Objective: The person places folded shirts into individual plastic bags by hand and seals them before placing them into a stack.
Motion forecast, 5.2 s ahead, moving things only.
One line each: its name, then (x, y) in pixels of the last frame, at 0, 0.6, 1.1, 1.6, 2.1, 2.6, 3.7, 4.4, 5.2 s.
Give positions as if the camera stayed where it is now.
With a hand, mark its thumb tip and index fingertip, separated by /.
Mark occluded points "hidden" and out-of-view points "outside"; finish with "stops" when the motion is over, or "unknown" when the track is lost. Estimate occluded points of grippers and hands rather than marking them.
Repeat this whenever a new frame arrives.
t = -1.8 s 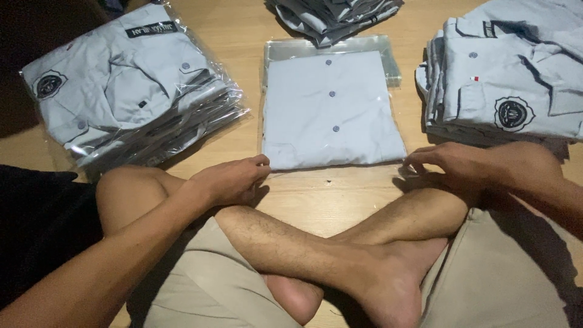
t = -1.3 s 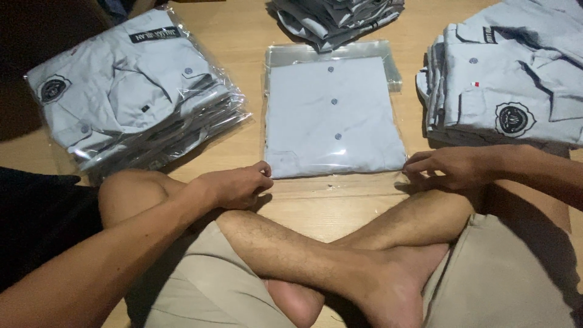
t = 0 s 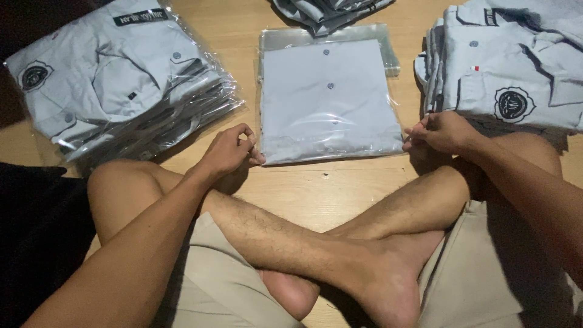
folded gray shirt in clear bag: (329, 102) (331, 102) (332, 99) (329, 101) (330, 99) (329, 112) (330, 112) (327, 131) (326, 125)
left hand: (255, 138)/(252, 145) (252, 137)/(253, 137) (256, 139)/(257, 141) (257, 142)/(253, 139) (308, 130)/(281, 114) (320, 146)/(277, 122) (327, 146)/(283, 123) (325, 118)/(312, 100) (323, 117)/(314, 98)
right hand: (406, 130)/(417, 140) (410, 129)/(412, 129) (405, 132)/(408, 130) (419, 131)/(418, 125) (347, 131)/(378, 111) (342, 139)/(382, 115) (341, 140)/(377, 121) (328, 113)/(338, 93) (327, 117)/(335, 98)

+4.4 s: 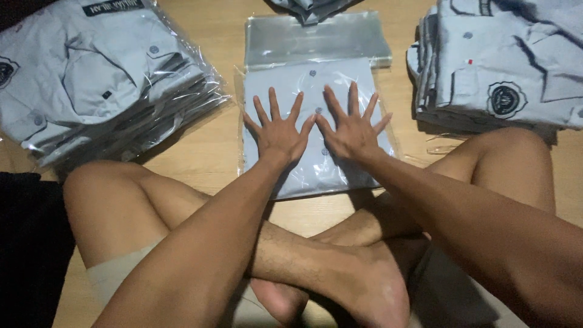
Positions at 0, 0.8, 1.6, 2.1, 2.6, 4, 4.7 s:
folded gray shirt in clear bag: (316, 128) (315, 124) (316, 125) (312, 118) (341, 133) (304, 124) (125, 22)
left hand: (314, 115)/(300, 95) (311, 114)/(302, 93) (257, 132)/(229, 119) (281, 113)/(279, 103) (359, 69)/(361, 72) (259, 149)/(238, 121) (46, 53)/outside
right hand: (316, 111)/(327, 89) (315, 114)/(324, 93) (317, 115)/(328, 93) (320, 135)/(325, 115) (441, 100)/(403, 111) (358, 153)/(374, 125) (207, 27)/outside

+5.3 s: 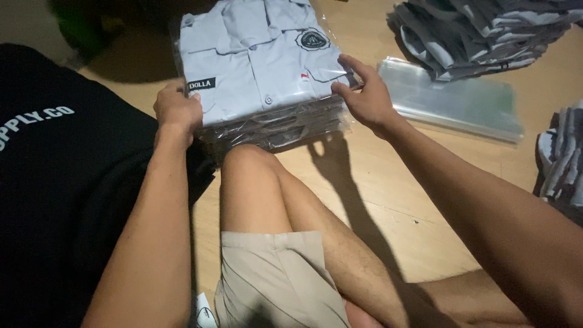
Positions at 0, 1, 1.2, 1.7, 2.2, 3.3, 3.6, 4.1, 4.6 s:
folded gray shirt in clear bag: (258, 60) (252, 59) (255, 60) (243, 68) stops
clear plastic bag: hidden hidden hidden hidden (455, 94) (447, 119) (456, 103) (434, 129) (441, 134)
left hand: (194, 97)/(193, 89) (193, 89)/(182, 88) (202, 100)/(186, 90) (341, 134)/(344, 114) (404, 124)/(424, 97) (404, 168)/(410, 160) (439, 128)/(454, 92) (409, 160)/(407, 140) (413, 170)/(441, 139)
right hand: (335, 85)/(339, 58) (316, 82)/(327, 45) (316, 91)/(322, 68) (424, 182)/(427, 169) (509, 139)/(515, 121) (446, 166)/(458, 138) (451, 190)/(452, 169) (449, 199)/(455, 175) (470, 160)/(477, 168)

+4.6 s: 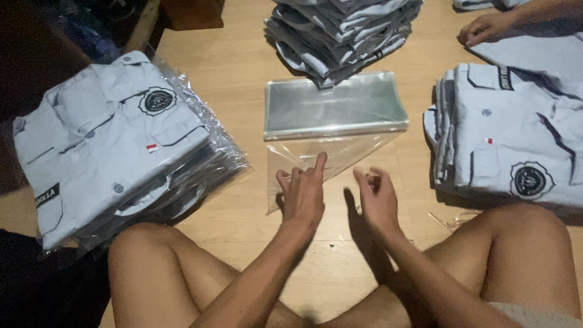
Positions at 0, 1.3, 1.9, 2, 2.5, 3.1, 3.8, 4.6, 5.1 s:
clear plastic bag: (328, 149) (328, 206) (338, 202) (334, 210) (310, 157) (311, 135) (316, 154) (311, 124) (259, 89)
left hand: (311, 194)/(325, 157) (332, 124)/(341, 131) (292, 230)/(275, 203) (285, 234)/(268, 218) (295, 191)/(292, 209) (329, 178)/(311, 185) (305, 177)/(303, 171) (248, 79)/(247, 79) (283, 141)/(288, 111)
right hand: (355, 170)/(370, 170) (362, 253)/(356, 248) (397, 184)/(406, 166) (401, 166)/(422, 123) (365, 205)/(368, 231) (359, 193)/(370, 175) (356, 174)/(386, 168) (343, 159)/(334, 141) (330, 181)/(336, 163)

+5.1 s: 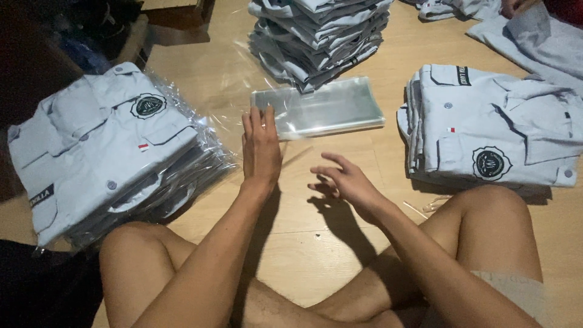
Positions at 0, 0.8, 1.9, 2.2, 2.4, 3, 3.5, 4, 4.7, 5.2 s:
clear plastic bag: (246, 96) (247, 125) (247, 125) (247, 125) (247, 125) (247, 125) (209, 116) (206, 118) (206, 109) (203, 111)
folded gray shirt with LARICO tag: (499, 126) (503, 125) (452, 150) (441, 161) (425, 164) (315, 213) (313, 212) stops
left hand: (268, 135)/(271, 108) (334, 157)/(318, 117) (332, 137)/(355, 141) (357, 113)/(379, 121) (352, 131)/(362, 135) (257, 225)/(250, 220) (247, 158)/(240, 161) (237, 140)/(237, 141) (241, 123)/(242, 123) (252, 140)/(249, 139)
right hand: (311, 168)/(318, 155) (441, 158)/(427, 173) (446, 163)/(437, 162) (463, 182)/(456, 182) (454, 194)/(461, 186) (364, 217)/(385, 188) (361, 218)/(380, 190) stops

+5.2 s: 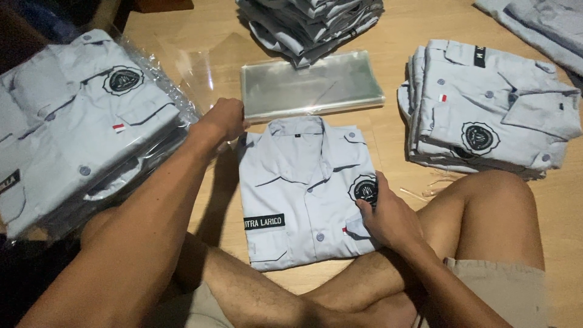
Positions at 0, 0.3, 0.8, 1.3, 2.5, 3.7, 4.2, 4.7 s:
left hand: (245, 119)/(242, 117) (245, 128)/(243, 127) (224, 97)/(223, 101) (232, 135)/(228, 136) (260, 120)/(262, 124) (231, 143)/(223, 142) (235, 153)/(228, 148) (239, 144)/(234, 150)

